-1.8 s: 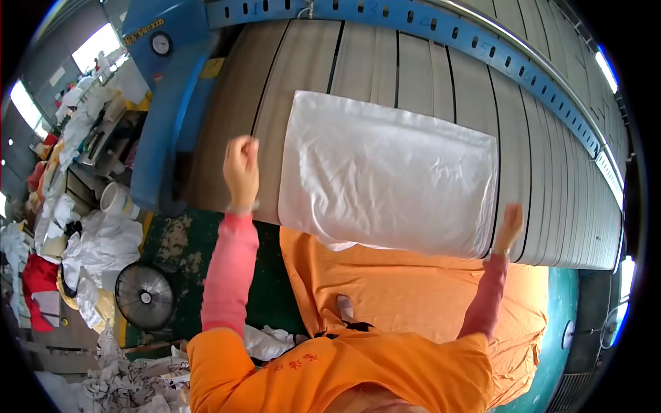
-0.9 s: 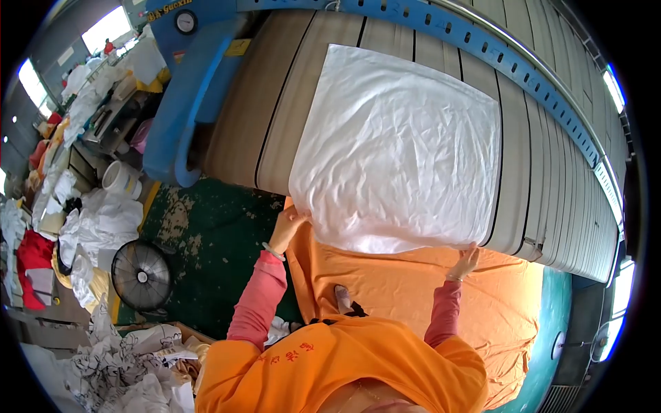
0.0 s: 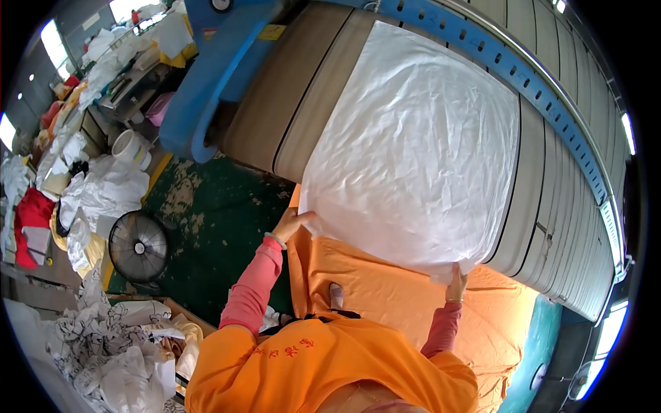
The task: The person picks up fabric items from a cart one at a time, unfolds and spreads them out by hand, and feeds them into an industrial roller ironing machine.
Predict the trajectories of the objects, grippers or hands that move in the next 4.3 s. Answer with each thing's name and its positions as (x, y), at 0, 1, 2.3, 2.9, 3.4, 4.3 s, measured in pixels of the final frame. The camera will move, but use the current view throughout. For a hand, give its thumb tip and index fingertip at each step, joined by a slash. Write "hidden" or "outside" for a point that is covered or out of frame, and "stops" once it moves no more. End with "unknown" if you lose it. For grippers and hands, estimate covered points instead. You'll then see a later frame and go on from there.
white pillowcase: (413, 155) (385, 219) stops
white pillowcase: hidden (138, 405) (254, 313) (266, 261) (272, 291) (328, 252)
left hand: (314, 213)/(313, 213) (172, 384)/(156, 384) (227, 293)/(223, 292) (196, 247)/(194, 244) (198, 227)/(202, 218) (296, 248)/(299, 243)
right hand: (459, 262)/(456, 261) (355, 258)/(355, 258) (288, 268)/(284, 259) (364, 200)/(365, 189) (350, 315)/(325, 299) (365, 214)/(357, 216)

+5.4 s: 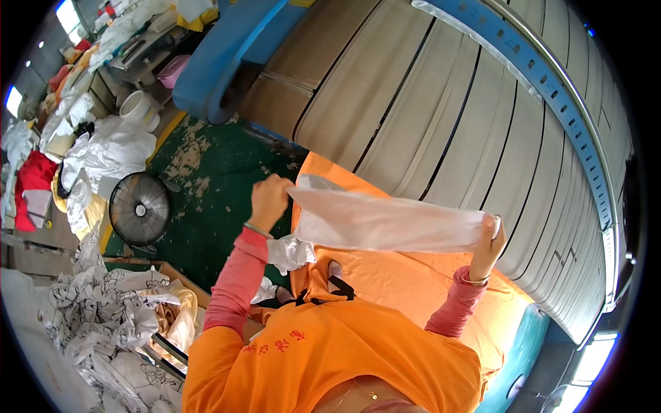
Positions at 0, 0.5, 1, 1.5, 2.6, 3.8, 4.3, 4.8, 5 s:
white pillowcase: (384, 222) (412, 213) (418, 164) (416, 149) stops
white pillowcase: hidden hidden hidden hidden hidden outside (229, 352) (303, 258) (308, 228)
left hand: (284, 189)/(289, 188) (321, 110)/(318, 114) (335, 52)/(326, 46) (306, 171)/(310, 175) (309, 171)/(309, 170) (153, 367)/(142, 366) (293, 282)/(291, 269) (282, 256)/(285, 254) (295, 245)/(298, 251)
right hand: (490, 216)/(485, 228) (533, 248)/(529, 256) (528, 178)/(537, 179) (479, 274)/(474, 270) (453, 259)/(454, 257) (293, 236)/(290, 232) (282, 267)/(273, 256) (333, 230)/(331, 222) (335, 227)/(342, 209)

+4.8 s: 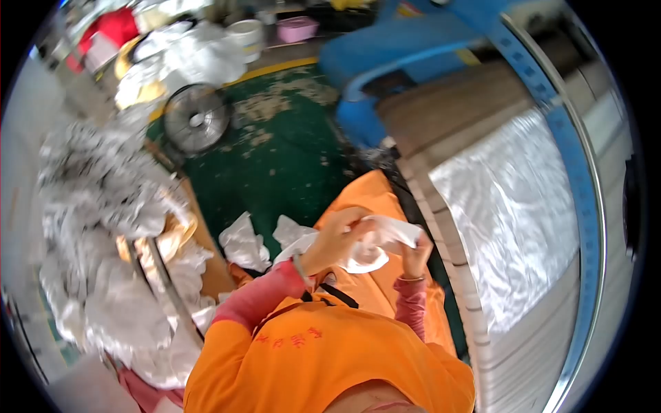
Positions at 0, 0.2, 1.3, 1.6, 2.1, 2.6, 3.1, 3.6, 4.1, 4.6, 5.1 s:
white pillowcase: (372, 243) (388, 222) (398, 225) (412, 232) (431, 228) (401, 221) (442, 225) (447, 252) (463, 242) (489, 233) (513, 236)
left hand: (373, 226)/(372, 227) (385, 224)/(380, 232) (406, 199)/(394, 192) (377, 188)/(378, 175) (433, 237)/(453, 194) (446, 195)/(443, 193) (454, 146)/(452, 148) (451, 174)/(448, 174) (487, 152)/(481, 149) (496, 135)/(494, 132) (451, 166)/(444, 174)
right hand: (400, 237)/(402, 230) (405, 235)/(419, 224) (459, 225)/(456, 217) (486, 238)/(478, 237) (452, 220)/(457, 211) (407, 257)/(414, 242) (492, 306)/(496, 300) (486, 331)/(493, 329) (527, 296)/(533, 296) (549, 284)/(551, 285) (506, 353)/(497, 352)

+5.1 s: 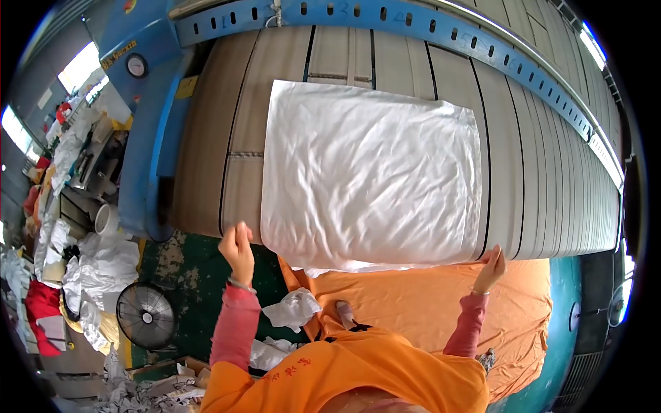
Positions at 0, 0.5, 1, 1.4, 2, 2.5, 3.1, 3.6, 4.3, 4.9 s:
white pillowcase: (372, 178) (329, 190) (233, 296) stops
white pillowcase: hidden hidden hidden outside outside outside outside (220, 396) (227, 350) (233, 354)
left hand: (241, 224)/(247, 231) (246, 250)/(249, 258) (259, 254)/(257, 252) (222, 341)/(224, 339) outside outside outside (217, 385)/(209, 379) (231, 356)/(203, 354) (239, 356)/(234, 341)
right hand: (495, 249)/(487, 255) (441, 257)/(437, 266) (443, 258)/(443, 254) (336, 273)/(338, 273) (248, 312)/(249, 311) outside/(205, 402) (198, 339)/(196, 338) (231, 407)/(223, 396) (224, 367)/(213, 360) (251, 335)/(245, 332)

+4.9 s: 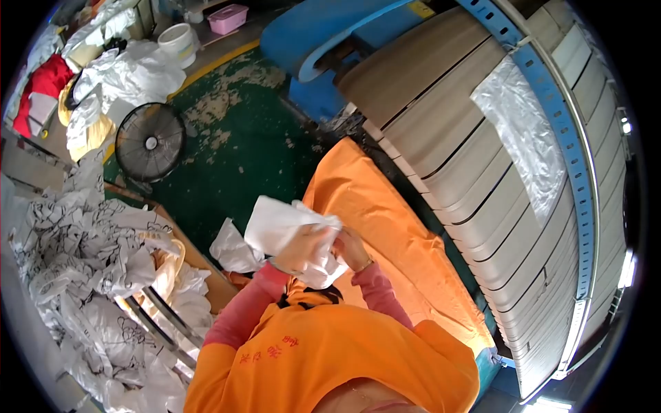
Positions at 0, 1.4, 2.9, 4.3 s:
white pillowcase: (297, 237) (300, 225) (555, 146) (550, 135)
left hand: (332, 242)/(331, 223) (233, 263)/(230, 265) (417, 154)/(415, 145) (464, 57)/(456, 53)
right hand: (335, 230)/(323, 223) (406, 197)/(403, 199) (499, 260)/(500, 256) (548, 196)/(549, 203)

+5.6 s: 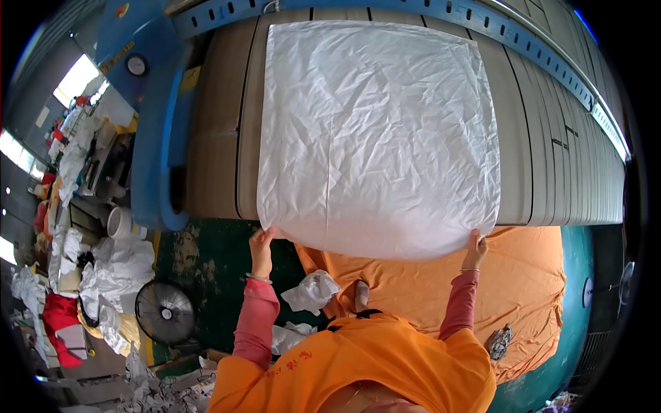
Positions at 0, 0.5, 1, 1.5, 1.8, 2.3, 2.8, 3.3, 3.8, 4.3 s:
white pillowcase: (377, 139) (244, 406) stops
white pillowcase: hidden hidden outside outside outside (280, 371) (233, 335) (239, 300) (254, 290) (251, 283)
left hand: (274, 229)/(278, 230) (289, 293)/(291, 293) outside outside (209, 407)/(207, 408) (260, 362)/(246, 346) (190, 331)/(175, 327) (250, 305)/(244, 296) (237, 305)/(233, 300) (227, 319)/(230, 314)
right hand: (473, 231)/(470, 231) (439, 269)/(441, 277) (362, 258)/(366, 260) (331, 260)/(333, 262) (296, 288)/(288, 277) (258, 321)/(253, 317) (254, 275)/(241, 275) (187, 318)/(183, 307) (208, 202)/(193, 201) (241, 171)/(222, 172)

